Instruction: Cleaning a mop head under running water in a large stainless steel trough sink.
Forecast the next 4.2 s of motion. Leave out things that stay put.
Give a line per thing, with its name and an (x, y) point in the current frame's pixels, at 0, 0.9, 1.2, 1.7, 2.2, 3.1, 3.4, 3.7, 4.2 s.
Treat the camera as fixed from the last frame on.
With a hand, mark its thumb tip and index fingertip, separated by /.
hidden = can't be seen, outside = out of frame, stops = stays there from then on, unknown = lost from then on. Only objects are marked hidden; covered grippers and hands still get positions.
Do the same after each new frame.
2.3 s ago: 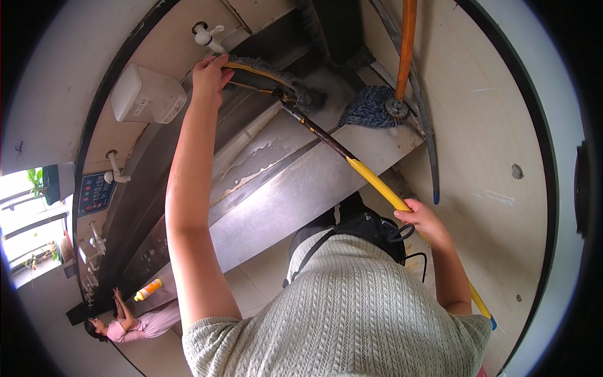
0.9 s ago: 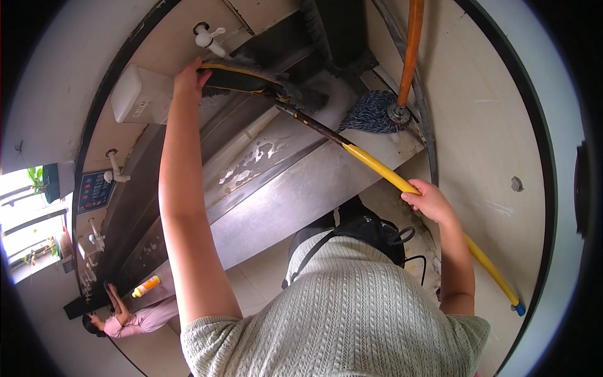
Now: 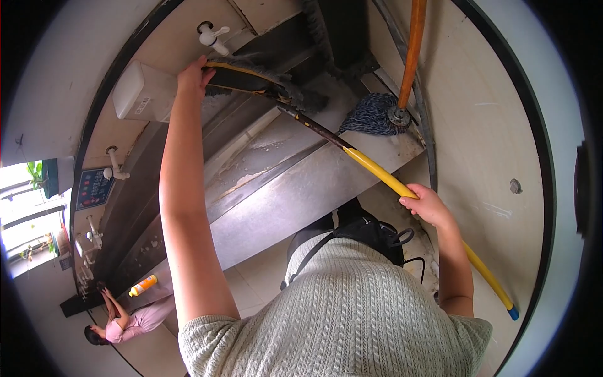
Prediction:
flat mop with yellow handle: (331, 138) (329, 140) (328, 144) (327, 144) (334, 140) (324, 154) (328, 154) (329, 158) (330, 159)
left hand: (204, 55)/(204, 56) (207, 56)/(206, 57) (207, 55)/(206, 57) (206, 57)/(205, 57) (237, 71)/(223, 64) (204, 75)/(196, 89) (215, 65)/(203, 77) (218, 65)/(205, 77) (231, 54)/(216, 60)
right hand: (401, 199)/(403, 192) (396, 205)/(399, 198) (390, 210)/(393, 204) (384, 209)/(389, 208) (409, 221)/(418, 221) (402, 229)/(415, 224) (401, 231)/(413, 229) (401, 239)/(405, 237) (398, 242)/(403, 241)

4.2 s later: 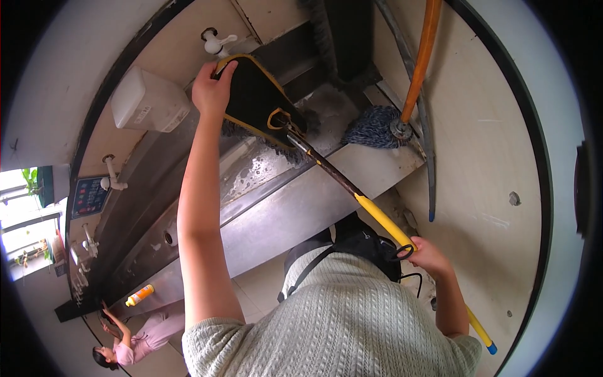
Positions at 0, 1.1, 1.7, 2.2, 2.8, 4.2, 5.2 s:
left hand: (235, 64)/(219, 69) (265, 59)/(248, 53) (246, 74)/(233, 55) (248, 70)/(235, 66) (255, 60)/(246, 58) (265, 73)/(252, 68) (263, 74)/(252, 72)

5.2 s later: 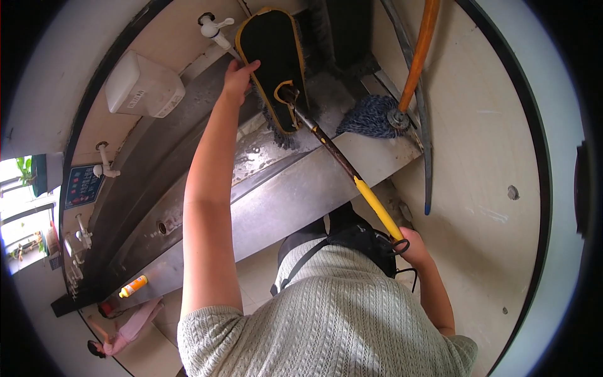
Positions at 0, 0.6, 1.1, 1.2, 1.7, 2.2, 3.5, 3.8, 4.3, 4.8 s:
flat mop with yellow handle: (338, 156) (339, 156) (338, 154) (336, 153) (338, 154) (340, 157) (339, 159) (340, 161) (344, 167) (346, 166)
left hand: (260, 60)/(249, 59) (259, 61)/(248, 59) (256, 75)/(244, 66) (251, 80)/(237, 71) (263, 76)/(252, 70) (266, 69)/(258, 67) (257, 59)/(249, 56) (259, 55)/(252, 54) (264, 50)/(238, 35) (280, 30)/(269, 21)
right hand: (396, 242)/(397, 238) (395, 242)/(398, 238) (395, 239)/(397, 237) (395, 238)/(397, 236) (394, 239)/(396, 237) (395, 244)/(397, 239) (396, 244)/(398, 240) (395, 242)/(399, 240) (401, 250)/(404, 245) (399, 252)/(403, 248)

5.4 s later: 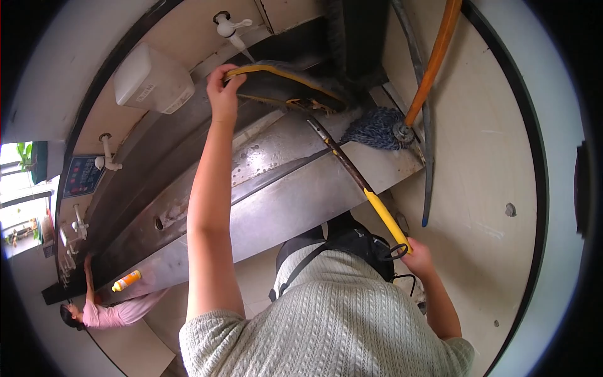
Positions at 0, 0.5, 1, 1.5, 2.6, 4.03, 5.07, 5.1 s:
flat mop with yellow handle: (349, 166) (339, 160) (343, 161) (341, 164) (336, 169) (323, 171) stops
left hand: (246, 76)/(239, 68) (229, 72)/(224, 67) (245, 58)/(232, 55) (232, 69)/(224, 70) (209, 108)/(204, 110) (198, 117)/(188, 121) (225, 75)/(211, 72) (227, 71)/(213, 67)
right hand: (400, 251)/(406, 247) (397, 245)/(400, 241) (396, 247)/(400, 244) (396, 248)/(398, 243) (398, 245)/(400, 240) (391, 239)/(392, 230) (393, 244)/(391, 237) (392, 244)/(391, 237)

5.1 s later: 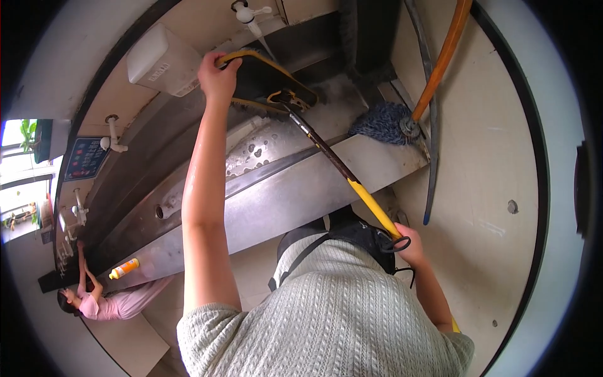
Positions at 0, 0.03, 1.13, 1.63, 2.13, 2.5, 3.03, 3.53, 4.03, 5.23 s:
flat mop with yellow handle: (334, 159) (334, 158) (344, 157) (348, 158) (349, 165) (343, 158) (343, 155) stops
left hand: (238, 61)/(224, 58) (240, 58)/(226, 54) (289, 40)/(275, 27) (301, 50)/(291, 36) (322, 72)/(316, 60) (265, 44)/(265, 40) (276, 41)/(270, 44) (272, 4)/(264, 4) (270, 4)/outside (272, 8)/(254, 2)
right hand: (396, 237)/(395, 229) (396, 237)/(395, 229) (389, 231)/(391, 220) (387, 225)/(388, 216) (335, 88)/(330, 63) (335, 70)/(334, 59) (350, 74)/(348, 63) (316, 47)/(313, 38) (316, 27)/(315, 19) (324, 28)/(323, 20)

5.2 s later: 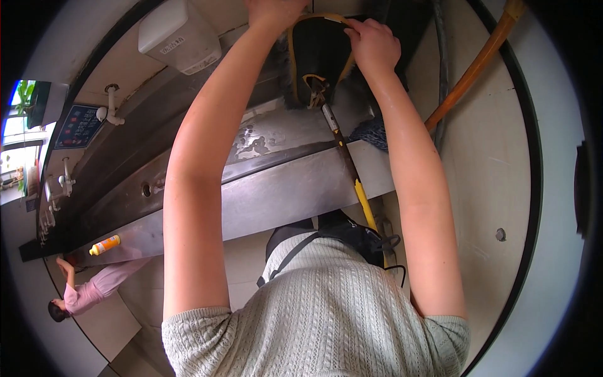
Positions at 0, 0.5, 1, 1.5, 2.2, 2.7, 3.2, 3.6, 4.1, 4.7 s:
white plastic faucet handle: (289, 1) (289, 1) (289, 1) (289, 1) (289, 1) (289, 1) (301, 8) hidden hidden hidden
left hand: outside outside outside outside (244, 45)/(234, 36) (249, 43)/(237, 38) (255, 47)/(244, 40) (260, 46)/(249, 37) (259, 49)/(248, 40) (251, 50)/(244, 42)
right hand: (349, 30)/(350, 22) (349, 29)/(351, 20) (345, 30)/(347, 21) (332, 32)/(332, 23) (299, 46)/(302, 35) (315, 25)/(322, 15) (307, 5)/outside (317, 7)/outside (316, 20)/(319, 1) (373, 227)/(376, 222)

